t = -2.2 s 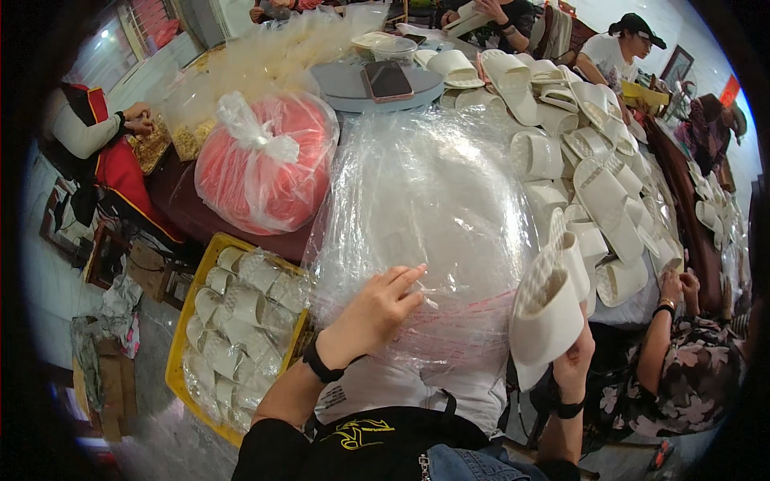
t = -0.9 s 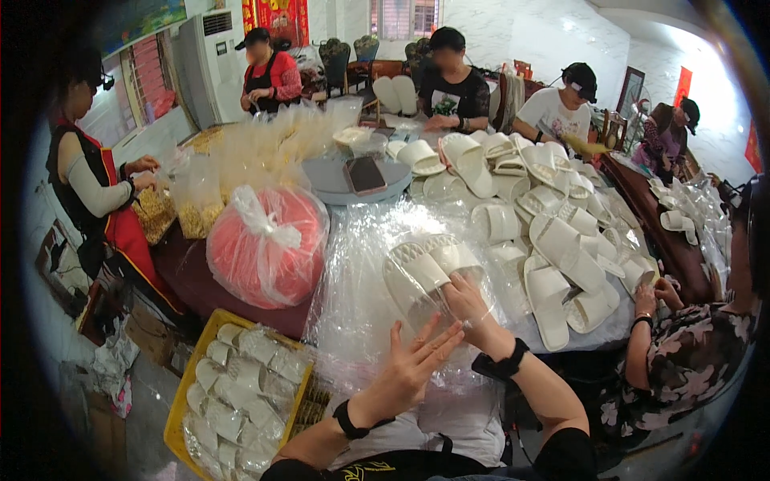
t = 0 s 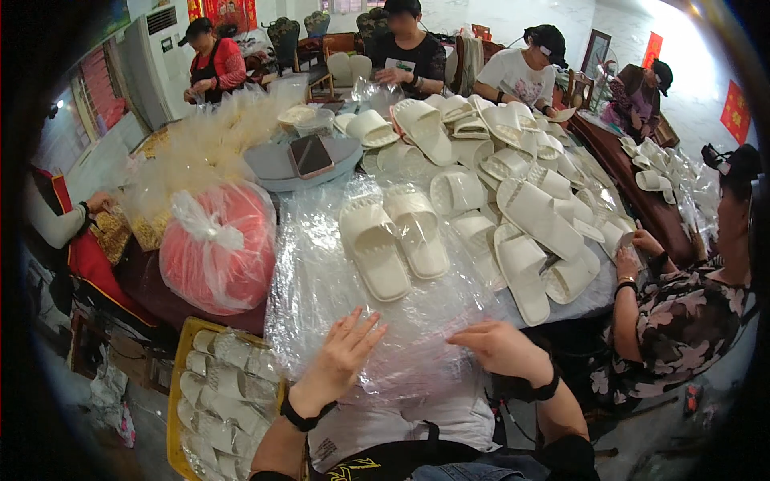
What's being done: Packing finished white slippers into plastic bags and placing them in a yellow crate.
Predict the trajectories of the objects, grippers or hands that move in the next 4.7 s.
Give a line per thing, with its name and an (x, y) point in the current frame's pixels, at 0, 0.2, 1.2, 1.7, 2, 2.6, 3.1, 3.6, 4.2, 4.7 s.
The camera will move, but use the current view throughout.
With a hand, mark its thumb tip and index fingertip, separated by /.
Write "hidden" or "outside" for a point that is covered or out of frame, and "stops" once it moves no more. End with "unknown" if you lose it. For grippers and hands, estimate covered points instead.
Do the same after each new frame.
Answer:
pair of white slippers: (392, 238) (392, 238) (398, 267) (399, 277) (392, 291) (278, 303) (193, 398) (234, 407) (231, 409) (231, 399)
clear plastic bag: (387, 274) (387, 274) (392, 279) (394, 287) (394, 300) (278, 333) (204, 401) (243, 408) (239, 409) (235, 401)
left hand: (358, 353)/(387, 327) (357, 353)/(375, 338) (333, 336)/(331, 296) (402, 348)/(413, 310) (384, 335)/(396, 294) (278, 378)/(271, 348) (212, 418)/(196, 394) (283, 417)/(258, 414) (279, 428)/(241, 404) (226, 386)/(212, 367)
right hand: (474, 349)/(451, 334) (517, 302)/(500, 278) (457, 291)/(465, 279) (451, 303)/(458, 297) (452, 323)/(440, 294) (433, 308)/(425, 277) (431, 306)/(425, 275) (433, 307)/(427, 278) (429, 301)/(421, 274) (406, 303)/(394, 270)

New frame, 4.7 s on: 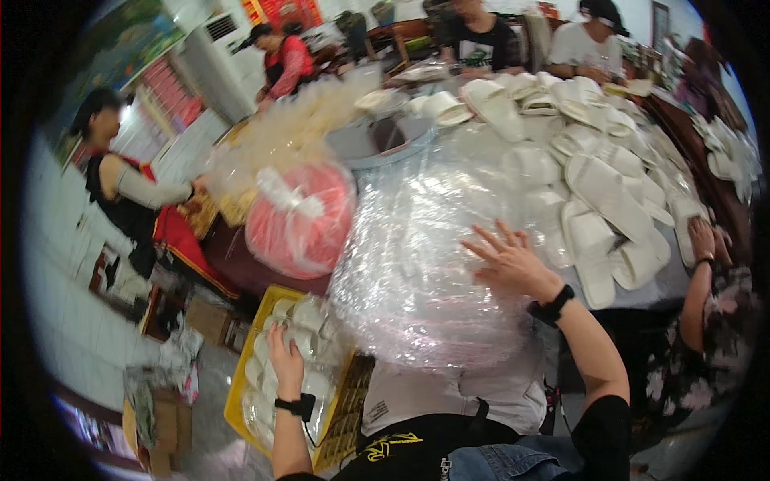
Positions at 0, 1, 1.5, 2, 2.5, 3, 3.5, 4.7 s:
pair of white slippers: hidden (616, 178) (616, 185) (607, 163) (494, 345) (496, 301) (461, 225) (459, 234)
clear plastic bag: (427, 259) (427, 259) (427, 259) (427, 259) (436, 246) (438, 253) (435, 252) (450, 261)
left hand: (296, 344)/(285, 326) (411, 311)/(426, 301) (426, 326)/(445, 311) (426, 325)/(446, 312) (430, 321)/(449, 281) (446, 325)/(479, 292) (457, 336)/(498, 306) (411, 326)/(423, 317)
right hand: (476, 276)/(467, 242) (611, 191)/(609, 176) (620, 175)/(614, 173) (626, 190)/(623, 166) (527, 390)/(514, 358) (502, 319)/(494, 299) (464, 244)/(461, 220) (547, 310)/(524, 288)

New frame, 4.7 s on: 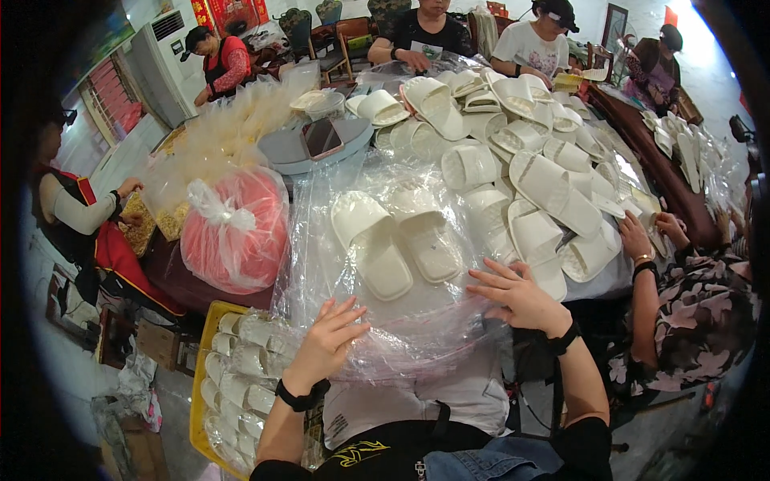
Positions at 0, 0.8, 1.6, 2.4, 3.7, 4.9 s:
pair of white slippers: (398, 238) (390, 248) (385, 261) (145, 357) (256, 430) (254, 409)
clear plastic bag: (391, 267) (387, 266) (385, 280) (150, 370) (267, 434) (264, 412)
left hand: (357, 337)/(368, 326) (374, 325)/(387, 284) (411, 294)/(398, 257) (169, 407)/(151, 389) (275, 445)/(254, 437) (285, 423)/(273, 405)
right hand: (497, 308)/(471, 288) (471, 276)/(479, 258) (475, 280)/(463, 246) (455, 279)/(443, 257) unknown

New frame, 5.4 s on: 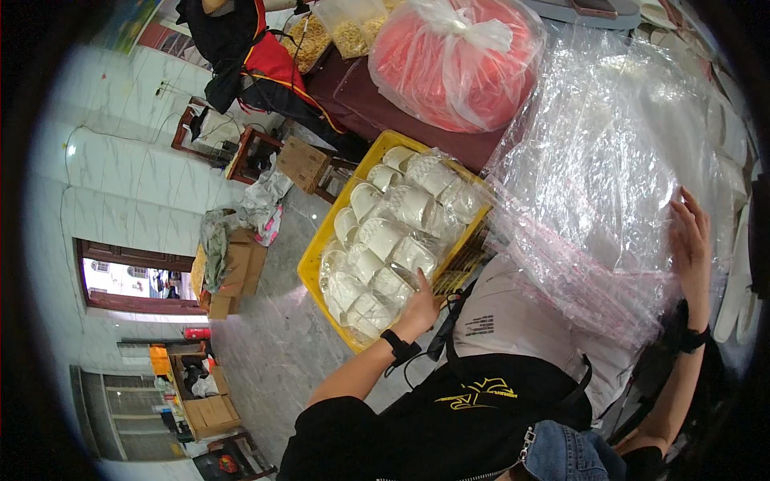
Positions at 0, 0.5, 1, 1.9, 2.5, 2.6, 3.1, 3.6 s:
pair of white slippers: (391, 265) (390, 259) (394, 256) (391, 259) (391, 249) (400, 244) hidden hidden
clear plastic bag: (397, 269) (396, 264) (399, 260) (395, 263) (396, 253) (404, 248) hidden hidden
left hand: (442, 303)/(417, 273) (398, 286)/(401, 276) (388, 277)/(397, 259) (411, 254)/(392, 228) (425, 258)/(405, 224) (427, 262)/(408, 224) (520, 258)/(535, 239) (579, 247)/(603, 225)
right hand: (679, 229)/(676, 203) (680, 227)/(677, 204) (679, 229)/(676, 204) (688, 236)/(686, 208) (680, 230)/(680, 204) (676, 233)/(677, 207) (651, 223)/(653, 192) unknown

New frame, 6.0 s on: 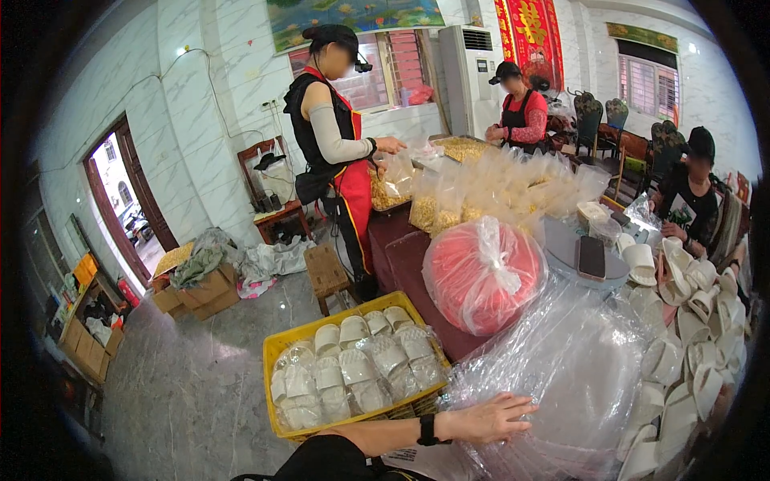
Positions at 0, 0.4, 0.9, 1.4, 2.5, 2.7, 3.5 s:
pair of white slippers: hidden (709, 387) (656, 387) (632, 405) (567, 455) (570, 431) (584, 351)
left hand: (508, 439)/(528, 427) (501, 437)/(514, 433) (496, 435)/(517, 431) (489, 427)/(518, 430) (506, 428)/(552, 415) (507, 431)/(558, 424) (490, 430)/(536, 425)

